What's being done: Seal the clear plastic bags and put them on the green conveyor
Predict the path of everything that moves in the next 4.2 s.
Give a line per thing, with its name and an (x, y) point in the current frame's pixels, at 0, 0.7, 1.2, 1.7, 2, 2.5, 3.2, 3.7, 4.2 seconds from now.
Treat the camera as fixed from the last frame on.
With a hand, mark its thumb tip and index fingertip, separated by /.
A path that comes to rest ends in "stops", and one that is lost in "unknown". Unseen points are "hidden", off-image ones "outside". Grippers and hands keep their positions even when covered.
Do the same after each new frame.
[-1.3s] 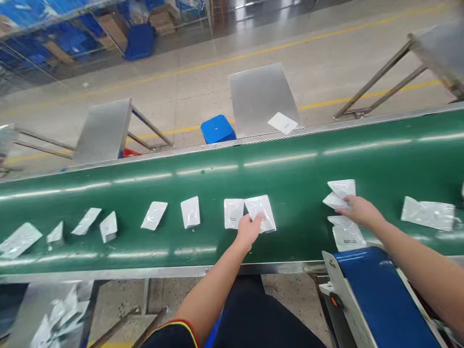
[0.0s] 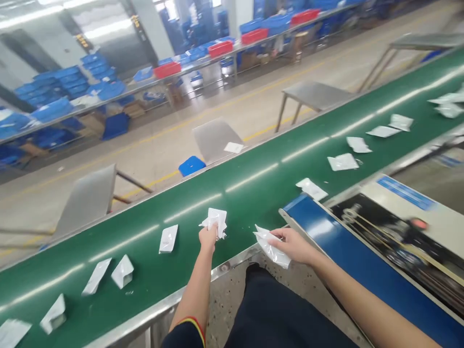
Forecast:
bunch of white plastic bags: (215, 222) outside outside hidden hidden hidden hidden hidden hidden
bunch of white plastic bags: (272, 247) outside outside hidden hidden hidden hidden hidden hidden
left hand: (218, 222)/(218, 227) outside outside outside outside outside (460, 323)/(433, 298) outside outside

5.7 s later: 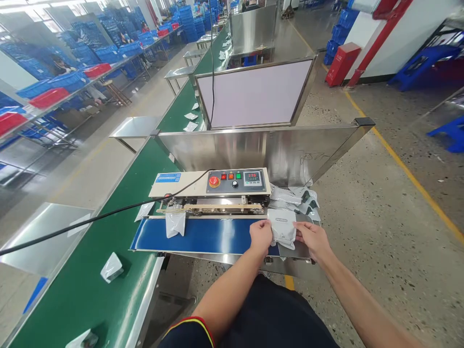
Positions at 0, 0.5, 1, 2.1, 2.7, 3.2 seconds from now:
clear plastic bag: (282, 228) (166, 218) (166, 218) (166, 218) (166, 218) hidden
clear plastic bag: hidden (296, 200) (295, 214) (248, 216) stops
left hand: (271, 217)/(273, 225) (237, 220)/(234, 218) (289, 221)/(289, 211) (218, 230)/(220, 229) (130, 299)/(138, 296) outside
right hand: (291, 221)/(294, 227) (293, 205)/(294, 198) (299, 213)/(310, 216) (269, 230)/(273, 233) (143, 239)/(153, 234) (142, 232)/(146, 229)

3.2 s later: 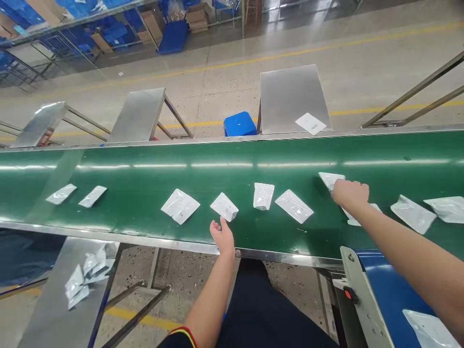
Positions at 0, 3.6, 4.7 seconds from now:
left hand: (224, 216)/(219, 217) outside outside
right hand: (339, 192)/(339, 191) outside outside

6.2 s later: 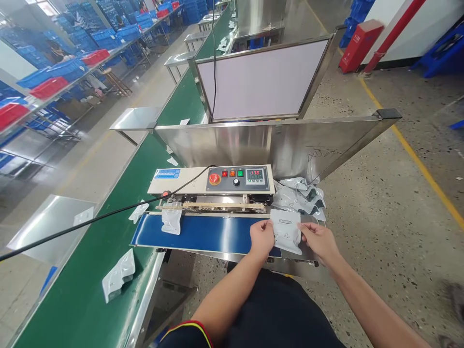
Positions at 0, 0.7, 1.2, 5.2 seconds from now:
clear plastic bag: (286, 231) (234, 223) (234, 223) hidden
clear plastic bag: hidden (303, 190) (308, 228) hidden
left hand: (274, 219)/(277, 228) (244, 234)/(247, 236) (298, 223)/(299, 224) (230, 237)/(229, 250)
right hand: (297, 223)/(298, 228) (305, 183)/(307, 184) (313, 220)/(321, 230) (237, 260)/(232, 255)

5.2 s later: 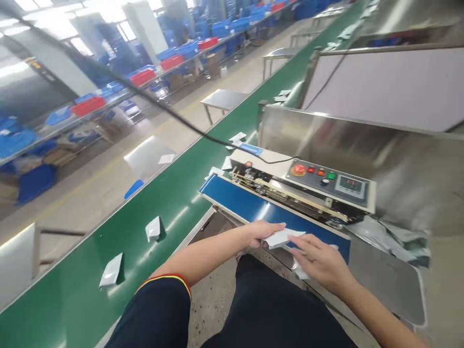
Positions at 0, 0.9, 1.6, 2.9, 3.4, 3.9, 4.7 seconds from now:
clear plastic bag: (283, 238) (338, 260) (232, 181) (232, 181) (232, 181) (232, 181) hidden
clear plastic bag: (300, 270) (376, 299) (347, 268) (299, 213) (299, 213) (299, 213) hidden
clear plastic bag: hidden hidden hidden (150, 233) hidden hidden (308, 246)
clear plastic bag: hidden hidden hidden (185, 200) (185, 200) (183, 199) (325, 259)
left hand: (289, 224)/(281, 236) (349, 239)/(342, 251) (323, 234)/(320, 225) (256, 207)/(259, 208) unknown
right hand: (297, 246)/(290, 240) (380, 258)/(377, 265) (368, 236)/(359, 249) (335, 260)/(337, 264) (214, 234)/(218, 235) (195, 199)/(195, 202) (304, 246)/(303, 234)

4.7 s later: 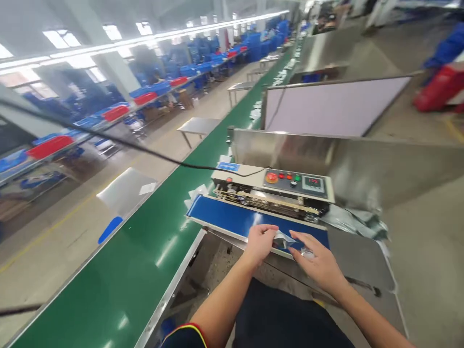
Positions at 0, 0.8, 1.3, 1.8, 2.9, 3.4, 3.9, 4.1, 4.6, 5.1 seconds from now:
clear plastic bag: (281, 239) (351, 207) (354, 215) (272, 165) (272, 165) (272, 165) (272, 165) (272, 165) hidden hidden
clear plastic bag: (306, 252) (361, 251) (383, 243) (361, 215) (343, 204) (295, 181) stops
clear plastic bag: hidden hidden hidden hidden hidden (373, 223) (366, 232) (354, 240) (312, 229) (275, 215)
left hand: (276, 231)/(278, 230) (327, 236)/(331, 238) (317, 225)/(313, 230) (312, 234)/(306, 227) (302, 219)/(304, 226) (288, 218)/(286, 221) (355, 230)/(356, 239) (347, 233)/(346, 245) (307, 216)/(302, 225) (295, 224)/(291, 227)
right hand: (291, 246)/(289, 236) (346, 242)/(341, 249) (339, 230)/(342, 237) (346, 219)/(341, 224) (320, 224)/(322, 231) (377, 218)/(373, 220) (382, 231)/(371, 245) (366, 243)/(356, 247) (320, 226)/(318, 234) (393, 227)/(390, 233)

